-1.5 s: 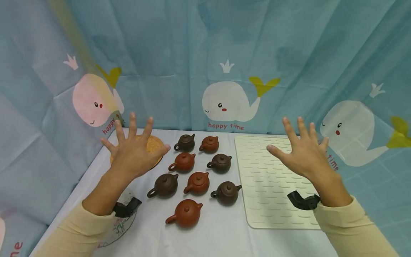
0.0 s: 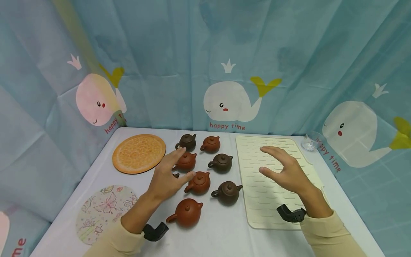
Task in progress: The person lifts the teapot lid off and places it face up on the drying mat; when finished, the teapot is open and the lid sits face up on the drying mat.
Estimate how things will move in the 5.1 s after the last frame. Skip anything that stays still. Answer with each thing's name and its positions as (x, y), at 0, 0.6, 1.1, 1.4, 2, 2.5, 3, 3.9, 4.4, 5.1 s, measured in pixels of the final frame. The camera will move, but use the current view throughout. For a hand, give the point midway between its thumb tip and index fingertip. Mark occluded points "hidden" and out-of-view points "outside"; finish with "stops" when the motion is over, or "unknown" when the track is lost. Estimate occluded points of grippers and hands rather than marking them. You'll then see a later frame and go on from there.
dark brown teapot lid: (229, 188) (229, 188) (229, 188) (229, 188) (229, 188) (229, 188) (229, 188) (227, 186) (233, 181) (237, 179)
left hand: (186, 162) (196, 171) (201, 176) (203, 179) (208, 188) (213, 190) (214, 194) stops
right hand: (259, 161) (249, 170) (241, 174) (239, 177) (231, 184) (226, 187) (224, 188) (228, 187) (234, 184) (236, 178)

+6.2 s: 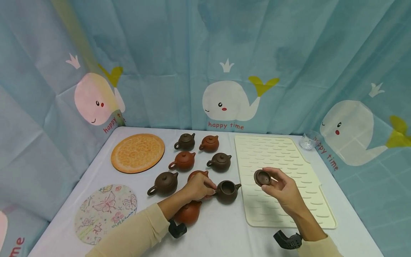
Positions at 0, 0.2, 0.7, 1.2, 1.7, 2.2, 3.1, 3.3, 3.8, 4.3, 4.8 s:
dark brown teapot lid: (262, 178) (270, 178) (293, 184) (309, 191) (312, 198) (311, 202) (304, 207) stops
left hand: (212, 193) (212, 193) (211, 192) (212, 193) (212, 192) (212, 192) (212, 192) (212, 192) (209, 190) (201, 177) (183, 172)
right hand: (260, 181) (268, 181) (292, 186) (308, 193) (311, 199) (309, 203) (301, 208) (301, 208) (303, 204) (306, 196) (302, 191)

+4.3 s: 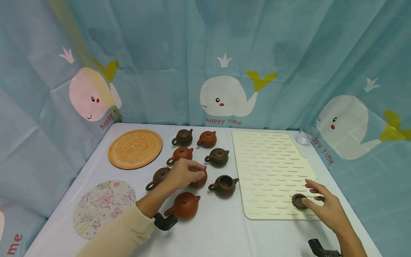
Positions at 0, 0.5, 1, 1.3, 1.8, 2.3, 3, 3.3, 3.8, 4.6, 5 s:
larger red clay teapot lid: (185, 201) (185, 201) (185, 201) (185, 201) (185, 201) (185, 201) (185, 201) (185, 201) (186, 200) (191, 193) (206, 185)
left hand: (199, 173) (182, 168) (168, 175) (163, 183) (161, 192) (163, 200) (165, 207) (166, 209) stops
right hand: (302, 190) (298, 185) (284, 183) (274, 184) (248, 184) (216, 188) (184, 200) (179, 203) (178, 202) (191, 194) (207, 188)

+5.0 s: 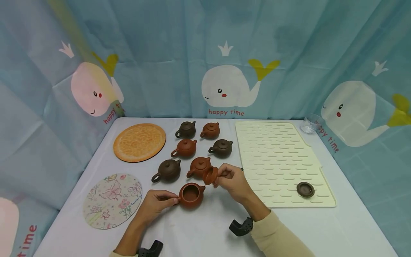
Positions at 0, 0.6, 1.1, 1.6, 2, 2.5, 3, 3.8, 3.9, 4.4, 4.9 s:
larger red clay teapot lid: (210, 176) (237, 170) (256, 168) (270, 169) (277, 173) (280, 177) (278, 181) (276, 184) stops
left hand: (173, 201) (173, 201) (173, 201) (173, 201) (173, 201) (173, 201) (173, 201) (173, 201) (173, 201) (169, 190) (173, 173)
right hand: (211, 179) (238, 167) (253, 168) (268, 171) (273, 174) (276, 179) (274, 181) (272, 184) (272, 184) (279, 180) (275, 167)

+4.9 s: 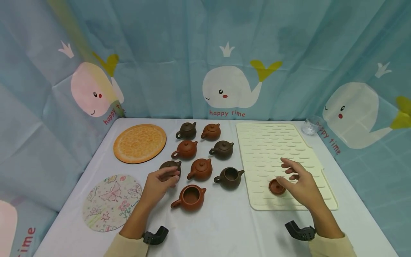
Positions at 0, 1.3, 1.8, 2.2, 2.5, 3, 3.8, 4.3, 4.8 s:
left hand: (173, 175) (184, 173) stops
right hand: (276, 169) (218, 157) (202, 161) (197, 163) (196, 164) (195, 164) (195, 164) (196, 162) (198, 160)

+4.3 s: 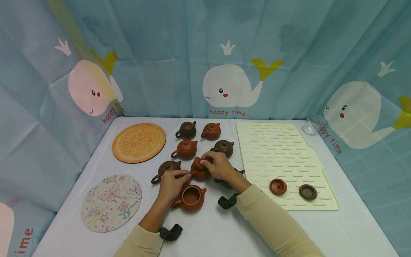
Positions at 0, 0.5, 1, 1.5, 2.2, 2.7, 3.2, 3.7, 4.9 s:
smaller red clay teapot lid: (199, 163) (200, 159) (203, 156) (208, 153) (216, 153) (229, 153) (248, 153) (262, 155) (290, 161)
right hand: (196, 162) (198, 160) (201, 151) (204, 151) (210, 154) (223, 155) (242, 154) (258, 157) (285, 162)

